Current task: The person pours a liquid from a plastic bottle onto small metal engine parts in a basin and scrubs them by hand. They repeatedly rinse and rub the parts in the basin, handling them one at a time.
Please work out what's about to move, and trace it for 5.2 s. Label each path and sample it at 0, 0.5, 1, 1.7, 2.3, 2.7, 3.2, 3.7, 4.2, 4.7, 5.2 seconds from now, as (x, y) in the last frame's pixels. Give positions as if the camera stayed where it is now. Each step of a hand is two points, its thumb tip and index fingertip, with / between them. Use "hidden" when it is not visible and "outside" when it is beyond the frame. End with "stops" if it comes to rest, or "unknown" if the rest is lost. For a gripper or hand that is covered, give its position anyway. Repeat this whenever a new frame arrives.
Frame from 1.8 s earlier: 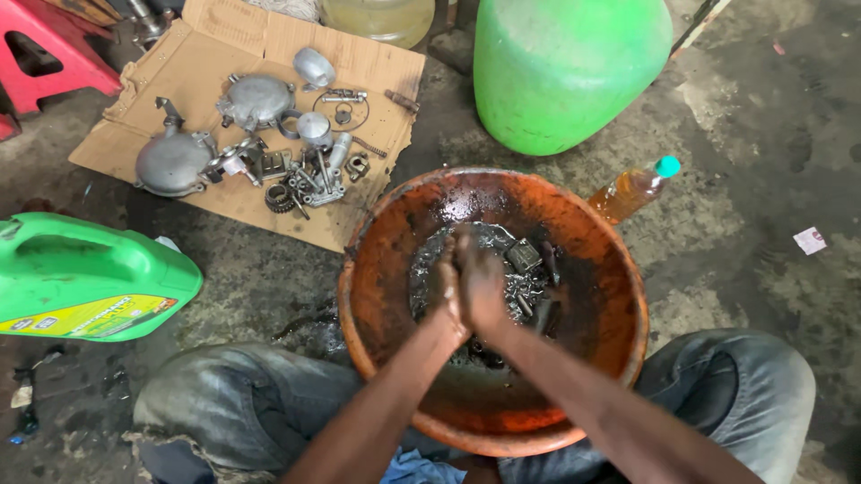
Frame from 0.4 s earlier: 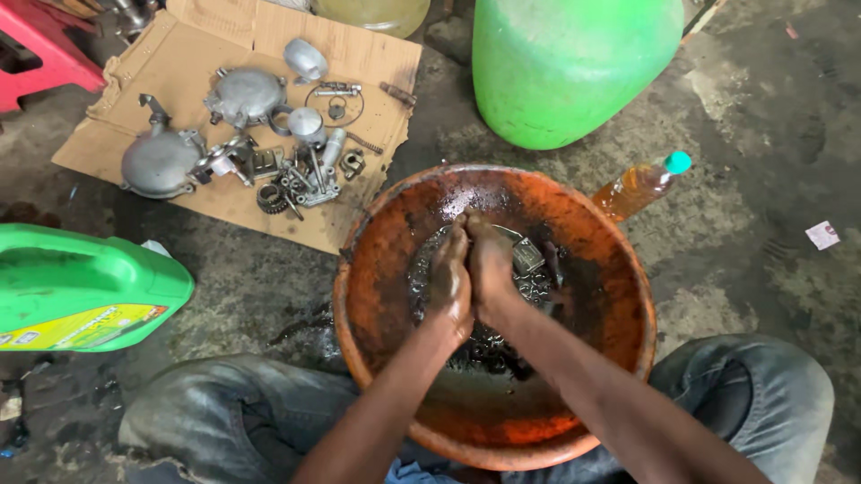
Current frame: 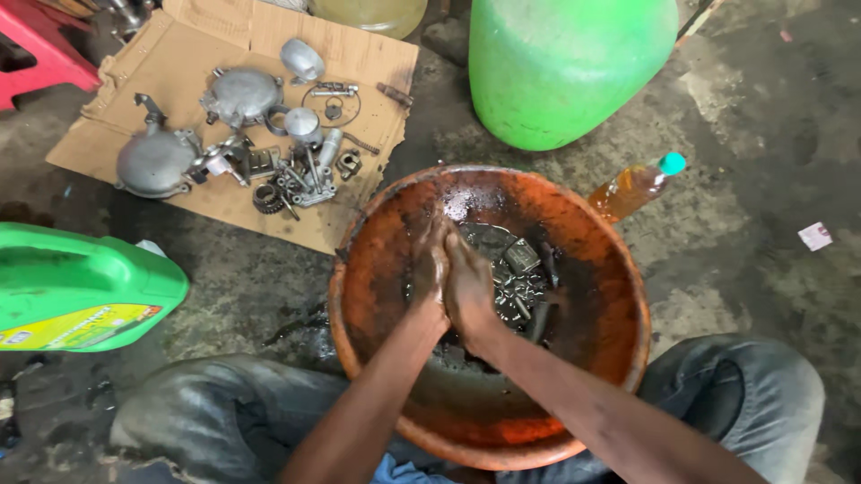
handful of small bolts and nuts: hidden hidden hidden hidden hidden hidden hidden hidden (452, 245) (449, 250) (437, 256)
left hand: (440, 218)/(466, 231) (447, 210)/(464, 228) (446, 208)/(465, 220) (437, 218)/(458, 223) (444, 219)/(464, 225) (450, 218)/(472, 223) (450, 217)/(469, 217) (441, 216)/(463, 213) (435, 213)/(459, 211) (426, 221)/(462, 207) (418, 221)/(451, 208)
right hand: (462, 235)/(447, 229) (466, 229)/(451, 232) (462, 224)/(443, 232) (454, 221)/(439, 230) (461, 223)/(447, 226) (465, 224)/(451, 232) (469, 221)/(451, 225) (460, 227)/(449, 225) (467, 221)/(455, 221) (514, 183)/(494, 171) (505, 258)/(491, 241)

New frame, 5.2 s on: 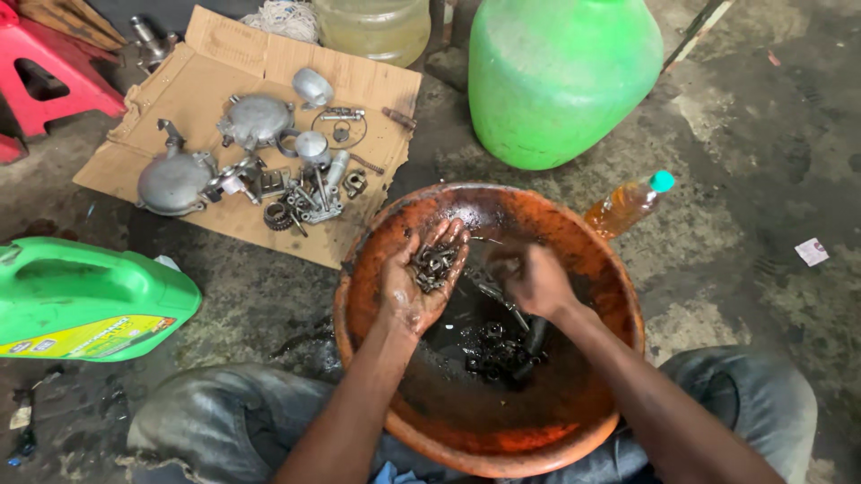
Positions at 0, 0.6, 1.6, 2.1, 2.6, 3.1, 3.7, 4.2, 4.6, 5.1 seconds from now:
plastic bottle of amber liquid with teal cap: (626, 206) (626, 206) (590, 184) (566, 202) (562, 212) (562, 205) (576, 203) (551, 211) (571, 190) (570, 196)
handful of small bolts and nuts: (433, 265) (433, 244) (451, 268) (448, 263) (447, 268) (449, 273) (448, 262) (445, 272) (457, 273) (454, 271)
left hand: (416, 231)/(447, 219) (418, 217)/(445, 207) (438, 247)/(463, 242) (436, 247)/(459, 240) (436, 246)/(459, 239) (442, 251)/(459, 251) (437, 246)/(461, 242) (446, 241)/(462, 248) stops
right hand: (499, 267)/(485, 250) (716, 144)/(707, 150) (587, 205)/(575, 173) (567, 227)/(560, 200) (552, 237)/(549, 198) (556, 231)/(549, 199) (574, 231)/(571, 194) (558, 233)/(543, 195) (559, 223)/(554, 190) (558, 227)/(554, 190)

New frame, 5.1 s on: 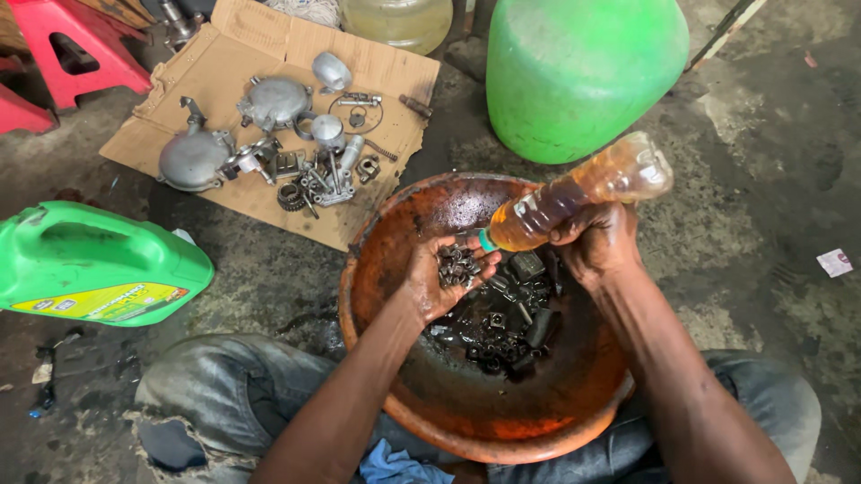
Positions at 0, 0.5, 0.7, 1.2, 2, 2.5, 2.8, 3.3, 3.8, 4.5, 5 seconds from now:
plastic bottle of amber liquid with teal cap: (577, 194) (573, 197) (563, 203) (573, 172) (631, 201) (635, 195) stops
handful of small bolts and nuts: (457, 265) (453, 265) (449, 261) (472, 239) (452, 228) (459, 227) (457, 225) hidden hidden hidden (292, 166)
left hand: (450, 240)/(470, 246) (451, 238)/(465, 245) (450, 235)/(458, 246) (470, 214)/(480, 224) (472, 221)/(453, 243) (468, 226)/(452, 238) (469, 229)/(458, 241) (449, 205)/(450, 219) (280, 141)/(296, 141) (298, 135)/(308, 137) (487, 295)/(489, 271)
right hand: (563, 224)/(562, 187) (563, 221)/(563, 189) (565, 232)/(552, 192) (589, 175)/(579, 167) (664, 199)/(642, 188) (599, 195)/(586, 191) (514, 236)/(509, 222) (488, 241)/(483, 228) (479, 230)/(474, 228) (509, 260)/(505, 248) (528, 291)/(532, 273)

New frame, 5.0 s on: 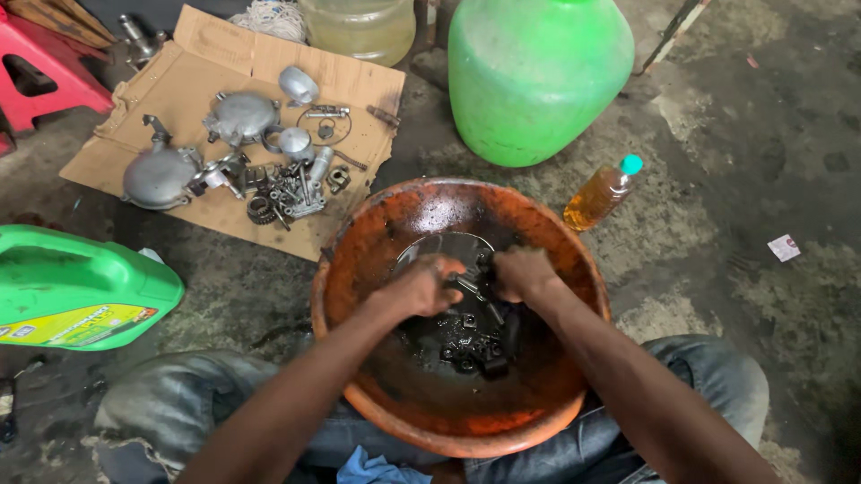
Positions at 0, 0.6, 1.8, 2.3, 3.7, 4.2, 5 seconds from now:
stubby brush with metal ferrule: (493, 260) (493, 260) (493, 260) (493, 260) (500, 297) (481, 258) (438, 255)
small dark metal sleeve: hidden hidden hidden (451, 268) (418, 255) stops
left hand: (460, 294)/(460, 270) (454, 280)/(461, 278) (437, 364)/(444, 353) (446, 261)/(452, 261) (408, 242)/(417, 238) (397, 232)/(414, 233) (407, 242)/(414, 237)
right hand: (499, 288)/(502, 270) (490, 308)/(489, 288) (498, 362)/(485, 343) (471, 270)/(464, 261) (518, 310)/(514, 289) (480, 269)/(477, 258) (454, 252)/(436, 231)

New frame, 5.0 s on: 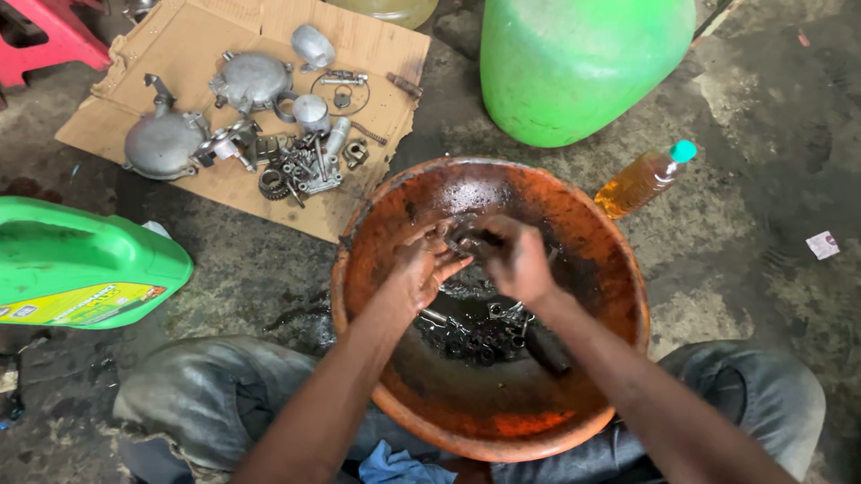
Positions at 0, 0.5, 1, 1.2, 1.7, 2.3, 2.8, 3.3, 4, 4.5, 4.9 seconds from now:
stubby brush with metal ferrule: (482, 245) (516, 242) (511, 248) (498, 253) (495, 256) (487, 249) (483, 245) (449, 254) (452, 249) (454, 243) (451, 251)
small dark metal sleeve: (453, 242) (466, 248) (467, 256) (463, 269) (463, 269) (458, 272) (445, 248) (438, 266) (439, 267) (440, 267) (434, 264)
left hand: (446, 228)/(453, 223) (455, 233)/(466, 234) (458, 236)/(466, 235) (459, 240)/(467, 232) (460, 246)/(468, 237) (450, 234)/(465, 233) (439, 224)/(449, 227) (437, 231)/(446, 230) (435, 232)/(455, 229) (434, 221)/(456, 223) (432, 228)/(462, 220)
right hand: (499, 242)/(481, 219) (512, 244)/(492, 233) (512, 251)/(491, 229) (510, 251)/(487, 226) (507, 253)/(481, 236) (503, 276)/(473, 258) (490, 254)/(484, 220) (449, 261)/(457, 226) (451, 252)/(469, 225) (456, 254)/(467, 235) (457, 257)/(478, 215)

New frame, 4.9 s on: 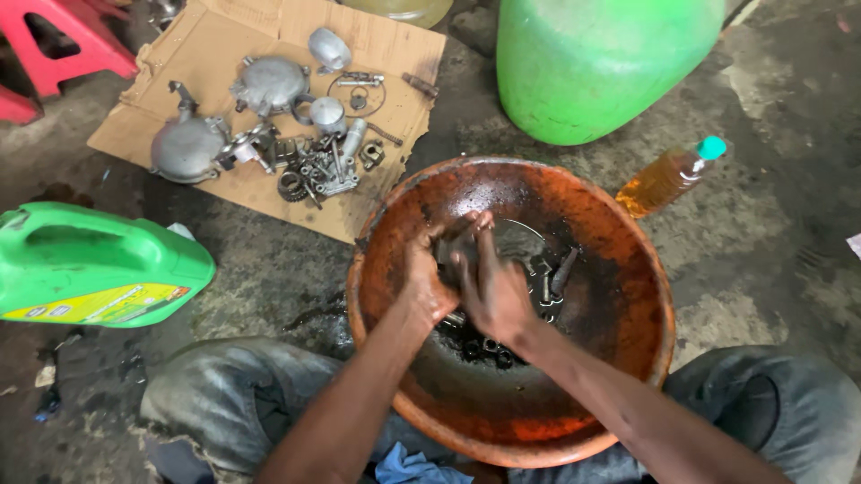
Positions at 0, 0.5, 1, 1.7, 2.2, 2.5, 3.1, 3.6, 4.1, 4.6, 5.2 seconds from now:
stubby brush with metal ferrule: (461, 253) (469, 241) (507, 242) (494, 244) (466, 249) (468, 254) (466, 251) (504, 253) (460, 262) (460, 267) (511, 239)
left hand: (442, 229)/(472, 220) (448, 226)/(468, 220) (452, 229)/(463, 233) (454, 232)/(457, 231) (444, 236)/(470, 232) (456, 232)/(476, 225) (451, 234)/(472, 226) (430, 230)/(441, 248) (438, 241)/(458, 247) (433, 238)/(466, 249) (422, 239)/(454, 248)
right hand: (467, 258)/(488, 215) (480, 245)/(491, 218) (508, 246)/(521, 224) (496, 251)/(494, 232) (464, 255)/(469, 231) (468, 251)/(474, 240) (468, 258)/(466, 238) (508, 256)/(501, 245) (458, 263)/(454, 246) (460, 263)/(456, 258) (517, 241)/(506, 222)

